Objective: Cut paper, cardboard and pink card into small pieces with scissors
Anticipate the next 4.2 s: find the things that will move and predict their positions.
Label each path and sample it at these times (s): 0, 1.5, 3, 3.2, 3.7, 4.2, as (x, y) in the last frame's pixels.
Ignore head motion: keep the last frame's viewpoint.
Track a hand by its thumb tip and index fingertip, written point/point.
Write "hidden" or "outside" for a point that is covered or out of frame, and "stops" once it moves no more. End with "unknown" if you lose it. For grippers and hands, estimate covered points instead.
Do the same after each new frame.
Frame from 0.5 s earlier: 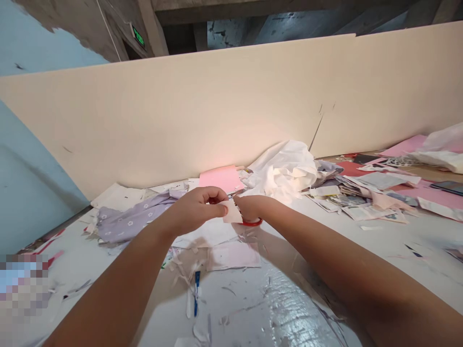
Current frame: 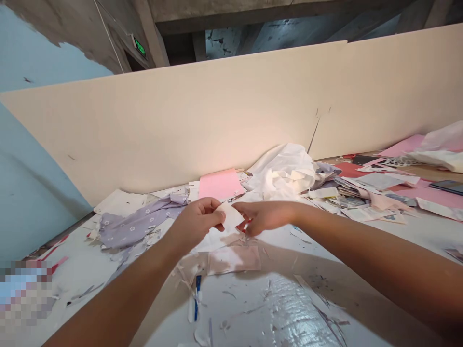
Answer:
small pale pink paper piece: (230, 217) (233, 257) (233, 256) (234, 253) (235, 255) (235, 256)
left hand: (227, 214)/(226, 217) (232, 262)/(226, 253) (231, 253)/(231, 257) (228, 246)/(226, 252) (230, 249)/(228, 253) (234, 254)/(236, 256)
right hand: (243, 243)/(230, 223) (242, 260)/(240, 255) (239, 250)/(237, 255) (243, 245)/(240, 246) (239, 253)/(245, 259) (240, 253)/(244, 260)

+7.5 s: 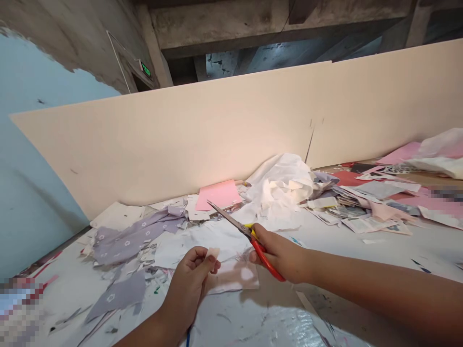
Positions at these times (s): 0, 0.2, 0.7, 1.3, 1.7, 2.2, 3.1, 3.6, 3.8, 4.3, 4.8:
red and yellow handled scissors: (252, 239) (251, 251) (252, 254) (251, 262) stops
small pale pink paper piece: (213, 254) (214, 255) (212, 255) (212, 261) (215, 260) stops
left hand: (215, 252)/(211, 260) (217, 254)/(213, 260) (216, 252)/(212, 257) (220, 262)/(211, 255) (221, 266)/(211, 257) (220, 263)/(214, 260) (221, 267)/(218, 262) (221, 267)/(217, 265) stops
right hand: (250, 257)/(257, 248) (253, 279)/(255, 257) (255, 277)/(250, 249) (257, 310)/(251, 262) (255, 298)/(252, 268) (255, 291)/(259, 269) (253, 287)/(262, 270) (257, 302)/(253, 265) (263, 304)/(253, 265) (258, 305)/(256, 269) (258, 283)/(261, 272)

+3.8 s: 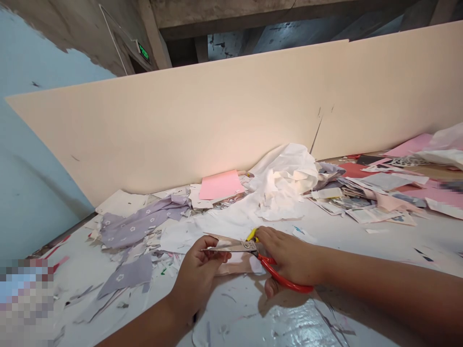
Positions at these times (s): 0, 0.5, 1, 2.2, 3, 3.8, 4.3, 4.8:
red and yellow handled scissors: (257, 250) (257, 250) (256, 249) (257, 246) (257, 225) (265, 226) stops
small pale pink paper piece: (222, 246) (223, 247) (223, 246) (222, 247) (217, 250) (235, 253) (238, 259) (239, 264)
left hand: (227, 253)/(220, 247) (228, 254)/(220, 248) (229, 253)/(223, 249) (224, 246)/(221, 250) (223, 244)/(218, 238) (233, 250)/(232, 256) (236, 255)/(231, 252) (228, 266)/(240, 266)
right hand: (267, 286)/(257, 251) (262, 287)/(260, 255) (262, 268)/(265, 257) (259, 259)/(265, 253) (263, 228)/(266, 224) (240, 250)/(247, 257) (241, 253)/(249, 256) (240, 259)/(249, 257)

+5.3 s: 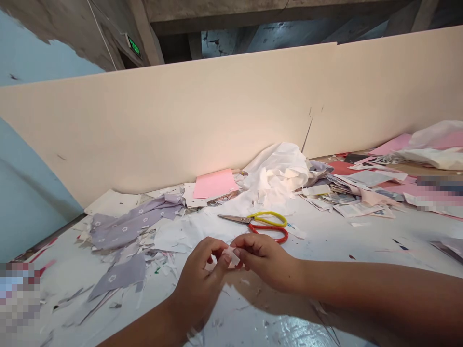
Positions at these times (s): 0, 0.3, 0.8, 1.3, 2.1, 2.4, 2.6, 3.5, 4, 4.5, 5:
red and yellow handled scissors: (257, 222) (257, 222) (257, 222) (257, 222) (257, 222) (257, 222) (257, 222) (257, 222) (257, 222) (255, 224) (250, 209)
small pale pink paper piece: (231, 256) (231, 250) (231, 254) (231, 252) (231, 249) (231, 251) (230, 253) (230, 251) (228, 247) (215, 238) (209, 235)
left hand: (229, 253)/(229, 256) (225, 250)/(222, 244) (228, 248)/(229, 255) (230, 250)/(229, 259) (233, 250)/(229, 263) (235, 251)/(230, 265) (235, 254)/(231, 265) (235, 253)/(232, 257) (232, 244)/(228, 252) (219, 235)/(215, 243) (211, 231)/(208, 238)
right hand: (233, 250)/(229, 257) (231, 259)/(230, 244) (234, 252)/(238, 255) (232, 253)/(235, 254) (233, 245)/(238, 248) (231, 249)/(235, 251) (231, 251)/(235, 255) (232, 245)/(235, 249) (232, 239)/(235, 244) (271, 233)/(277, 230) (259, 236)/(251, 222)

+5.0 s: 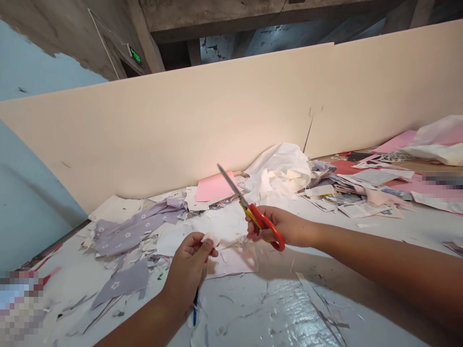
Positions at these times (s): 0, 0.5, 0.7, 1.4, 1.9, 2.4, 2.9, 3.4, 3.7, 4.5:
red and yellow handled scissors: (252, 213) (253, 232) (252, 231) (261, 229) (256, 247) (253, 256) stops
small pale pink paper piece: (211, 240) (233, 256) (233, 256) (209, 239) (205, 234) (203, 237) stops
left hand: (213, 236)/(210, 243) (236, 252)/(233, 262) (237, 253)/(231, 260) (210, 236)/(207, 242) (205, 230)/(202, 236) (208, 233)/(201, 237) (211, 235)/(204, 240) stops
right hand: (262, 240)/(254, 226) (239, 255)/(249, 259) (238, 253)/(248, 253) (248, 242)/(251, 235) (247, 276)/(249, 256) (244, 282)/(250, 268) (246, 276)/(253, 268) (244, 274)/(253, 268) (244, 273)/(257, 270) (242, 277)/(259, 270)

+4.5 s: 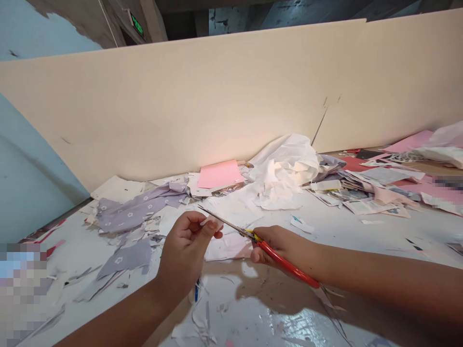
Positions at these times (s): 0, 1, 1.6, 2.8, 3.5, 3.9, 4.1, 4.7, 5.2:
red and yellow handled scissors: (258, 242) (258, 242) (265, 202) (273, 211) stops
small pale pink paper piece: (211, 222) (211, 222) (217, 225) (206, 225) (204, 221) (215, 228) (219, 231) stops
pale pink paper sheet: (231, 248) (231, 248) (231, 248) (211, 247) (232, 203) (236, 255) stops
left hand: (216, 219)/(210, 223) (214, 218)/(208, 224) (218, 222)/(212, 219) (210, 221)/(208, 222) (206, 216)/(204, 217) (217, 227)/(211, 221) (222, 235)/(216, 227) (215, 231)/(210, 236) (217, 229)/(215, 232)
right hand: (247, 262)/(263, 256) (248, 258)/(264, 260) (261, 217)/(270, 216) (225, 253)/(225, 254) (241, 207)/(245, 213) (226, 228)/(222, 223) (224, 229)/(223, 233) (227, 226)/(227, 231) (227, 227)/(229, 232)

